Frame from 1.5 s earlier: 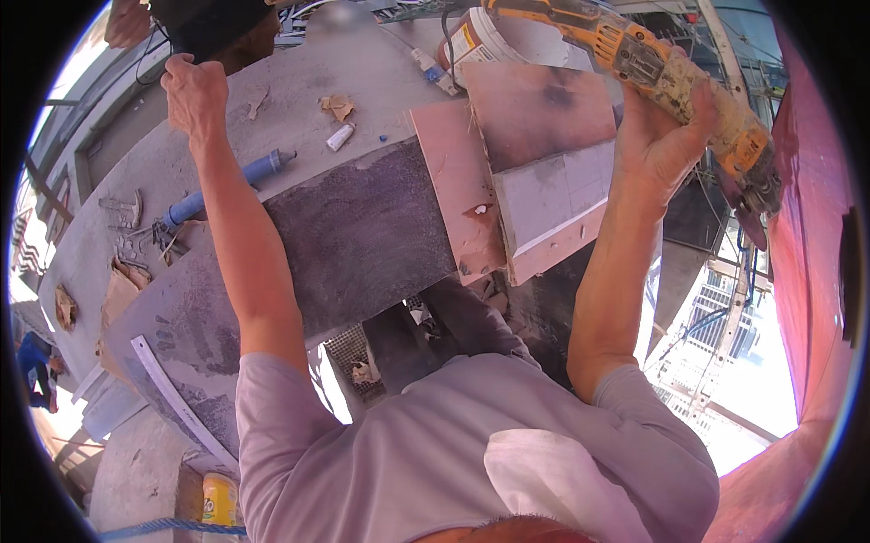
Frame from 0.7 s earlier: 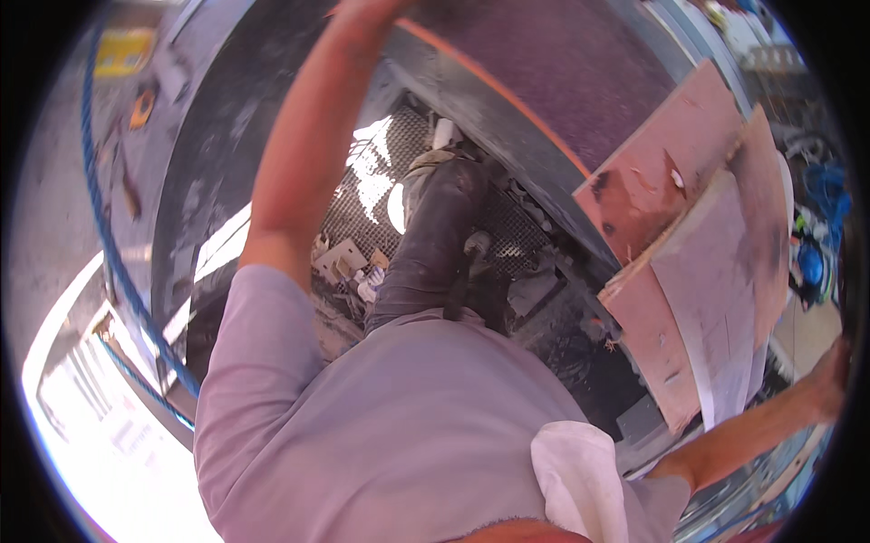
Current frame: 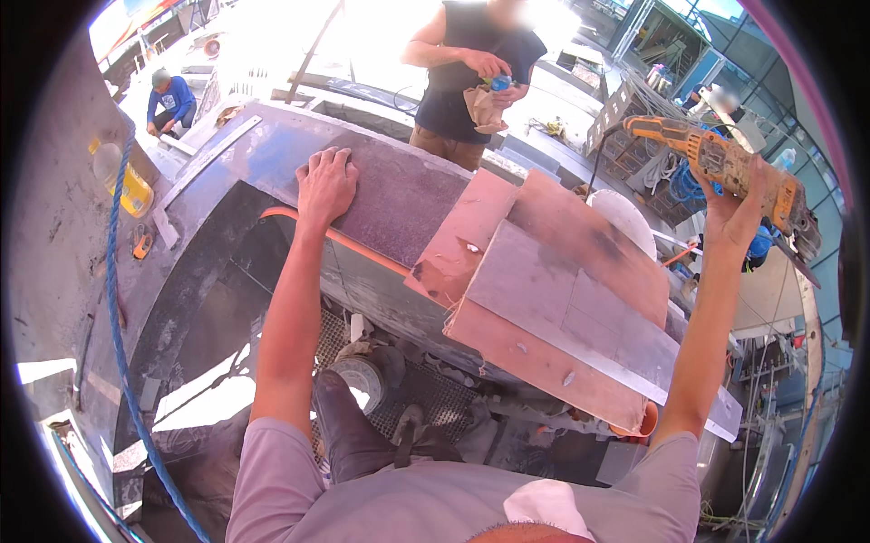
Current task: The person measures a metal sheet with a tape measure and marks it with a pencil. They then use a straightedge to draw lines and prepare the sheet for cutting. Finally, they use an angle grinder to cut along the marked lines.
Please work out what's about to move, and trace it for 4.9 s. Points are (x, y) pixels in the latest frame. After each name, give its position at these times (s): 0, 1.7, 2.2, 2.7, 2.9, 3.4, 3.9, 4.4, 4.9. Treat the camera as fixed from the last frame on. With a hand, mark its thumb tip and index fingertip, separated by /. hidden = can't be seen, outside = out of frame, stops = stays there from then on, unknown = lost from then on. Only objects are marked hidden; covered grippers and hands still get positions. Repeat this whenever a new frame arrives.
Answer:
orange corded angle grinder: (734, 168) (815, 133) (802, 257) (758, 358) (717, 319) (740, 353) (751, 377) (613, 321) (540, 296)
left hand: (352, 167)/(346, 150) (348, 171)/(343, 150) (349, 186)/(350, 161) (340, 181)/(333, 160) (328, 179)/(324, 160) (354, 178)/(349, 164) (445, 56)/(420, 25) (567, 285)/(547, 283) (562, 248)/(551, 260)

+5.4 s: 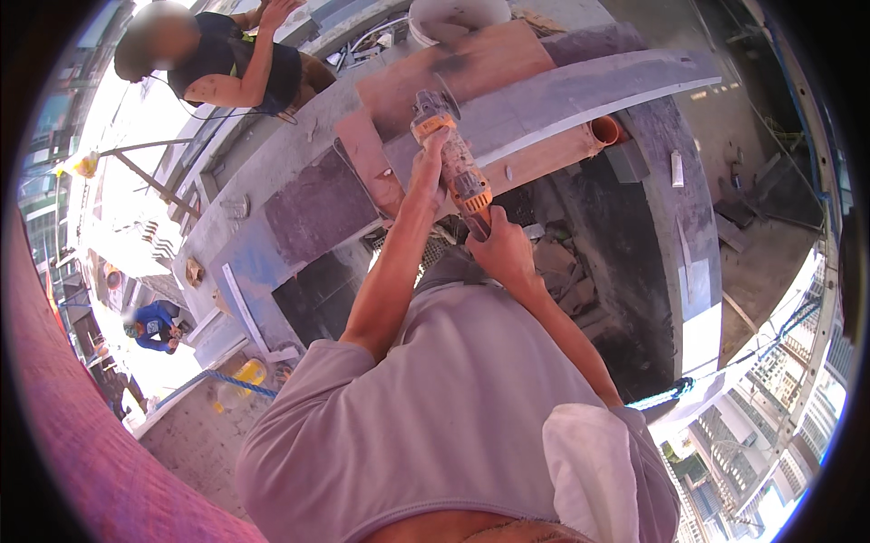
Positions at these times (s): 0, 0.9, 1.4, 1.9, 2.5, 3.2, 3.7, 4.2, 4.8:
orange corded angle grinder: (457, 163) (450, 162) (449, 163) (447, 154) (453, 155) (466, 130) (449, 168) (452, 165) (447, 158)
left hand: (442, 129)/(452, 131) (437, 128)/(445, 130) (434, 128)/(444, 128) (430, 119)/(445, 127) (437, 123)/(447, 130) (491, 204)/(494, 198) (440, 139)/(449, 141) (443, 132)/(451, 137) (387, 146)/(372, 147)
right hand: (474, 237)/(492, 220) (471, 238)/(487, 215) (469, 237)/(486, 216) (472, 229)/(484, 206) (472, 235)/(489, 210) (476, 203)/(493, 193) (470, 247)/(492, 206) (471, 244)/(488, 212) (468, 239)/(486, 208)

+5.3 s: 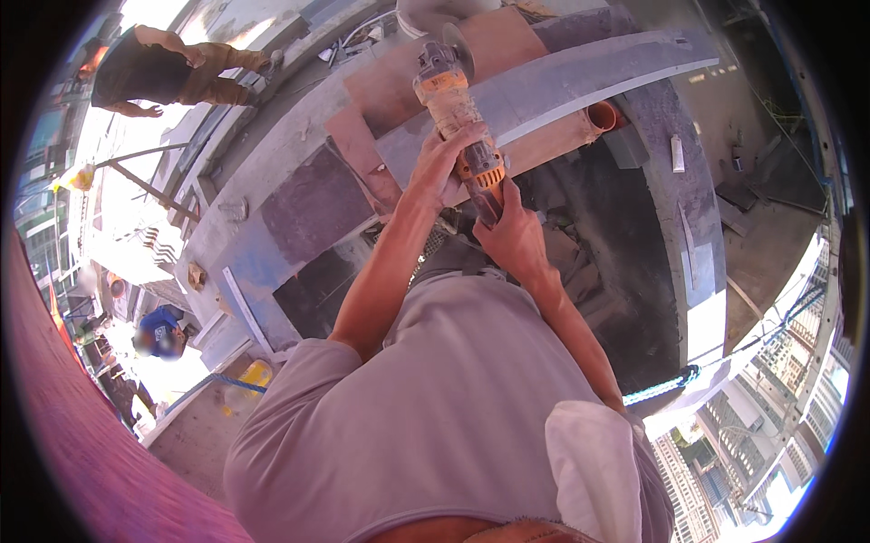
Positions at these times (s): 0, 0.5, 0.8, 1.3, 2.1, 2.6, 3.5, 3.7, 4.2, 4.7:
orange corded angle grinder: (462, 126) (504, 148) (452, 153) (443, 149) (445, 155) (439, 152) (443, 153) (444, 154) (447, 152) (452, 163)
left hand: (466, 122)/(475, 122) (525, 153)/(519, 149) (455, 138)/(461, 141) (436, 131)/(446, 133) (397, 136)/(371, 146) (405, 147)/(385, 146) (408, 149)/(396, 151) (406, 147)/(394, 148) (408, 146)/(398, 149) (401, 144)/(393, 149)
right hand: (482, 220)/(505, 180) (508, 236)/(531, 211) (482, 235)/(500, 211) (469, 231)/(485, 201) (472, 238)/(488, 214) (470, 234)/(484, 209) (476, 231)/(489, 206) (480, 236)/(493, 210) (479, 233)/(491, 208) (488, 253)/(501, 227)

